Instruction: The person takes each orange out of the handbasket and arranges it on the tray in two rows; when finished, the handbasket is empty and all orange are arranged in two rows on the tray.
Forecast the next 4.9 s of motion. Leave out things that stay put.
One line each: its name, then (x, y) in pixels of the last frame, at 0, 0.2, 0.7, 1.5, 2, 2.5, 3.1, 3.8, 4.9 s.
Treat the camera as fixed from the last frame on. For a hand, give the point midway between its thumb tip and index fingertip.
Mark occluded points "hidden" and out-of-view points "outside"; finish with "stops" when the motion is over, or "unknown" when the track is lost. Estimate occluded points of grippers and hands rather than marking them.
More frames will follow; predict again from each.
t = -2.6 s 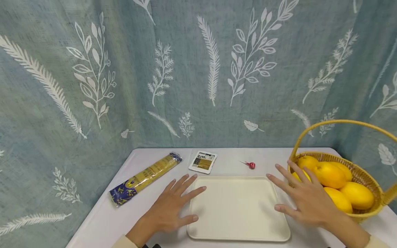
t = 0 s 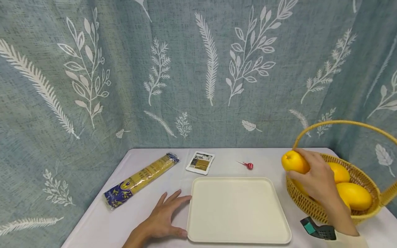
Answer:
orange with a reddish blush: (295, 163) (281, 160) (247, 166) (205, 184) (199, 181) stops
right hand: (281, 158) (267, 157) (235, 161) (197, 171) (197, 176) (198, 176) (218, 166) (270, 160) (286, 172)

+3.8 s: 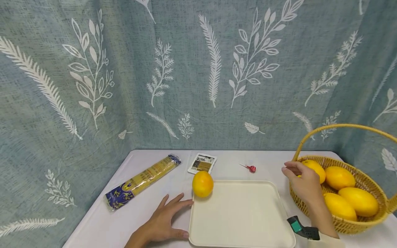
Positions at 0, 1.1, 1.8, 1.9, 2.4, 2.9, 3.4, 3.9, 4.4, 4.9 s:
yellow orange: hidden (303, 182) (305, 175) (303, 173) (277, 172) (253, 177) (240, 183) stops
right hand: (273, 163) (290, 175) (292, 166) (289, 165) (265, 161) (243, 165) (230, 171) (227, 172) (229, 169) (240, 162)

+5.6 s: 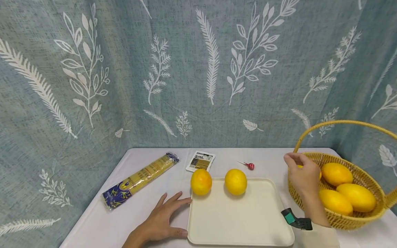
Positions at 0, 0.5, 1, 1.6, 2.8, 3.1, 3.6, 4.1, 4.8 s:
yellow orange: (311, 172) (305, 168) (302, 171) (303, 173) (279, 168) (270, 172) (266, 181) stops
right hand: (277, 154) (293, 158) (291, 167) (292, 162) (269, 155) (260, 160) (255, 169) (258, 168) (265, 160)

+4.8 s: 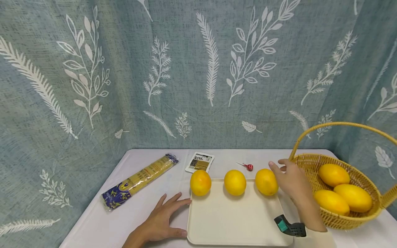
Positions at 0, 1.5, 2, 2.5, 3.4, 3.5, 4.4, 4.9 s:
yellow orange: (331, 203) (310, 190) (308, 188) (304, 180) (297, 165) (293, 164) (247, 171) (226, 185)
right hand: (264, 161) (290, 179) (294, 178) unknown

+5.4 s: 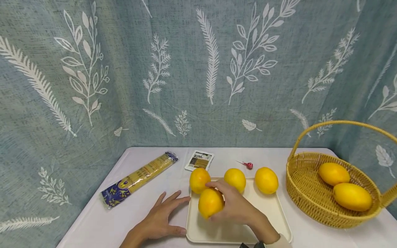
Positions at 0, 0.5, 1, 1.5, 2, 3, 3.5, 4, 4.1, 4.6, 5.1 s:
yellow orange: (211, 203) (201, 217) (197, 220) stops
yellow orange: (352, 197) (352, 197) (352, 197) (352, 197) (352, 197) (352, 197) (344, 195) (337, 199) (334, 198) (316, 181) (298, 171)
right hand: (200, 199) (189, 211) (186, 212) (189, 206) (209, 185) (308, 164) (325, 179) (317, 190) (314, 189) (300, 166) (283, 157)

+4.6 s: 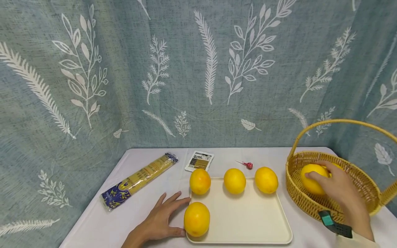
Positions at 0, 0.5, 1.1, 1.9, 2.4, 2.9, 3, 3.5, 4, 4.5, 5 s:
yellow orange: (315, 179) (297, 170) (259, 184) (240, 212) (240, 218) stops
yellow orange: (336, 170) (336, 170) (336, 170) (336, 170) (336, 170) (336, 170) (336, 170) (336, 170) (336, 170) (330, 173) (330, 179)
right hand: (299, 165) (282, 156) (245, 172) (224, 201) (224, 206) (225, 207) (225, 206) (230, 199) (282, 166) (317, 160) (316, 171)

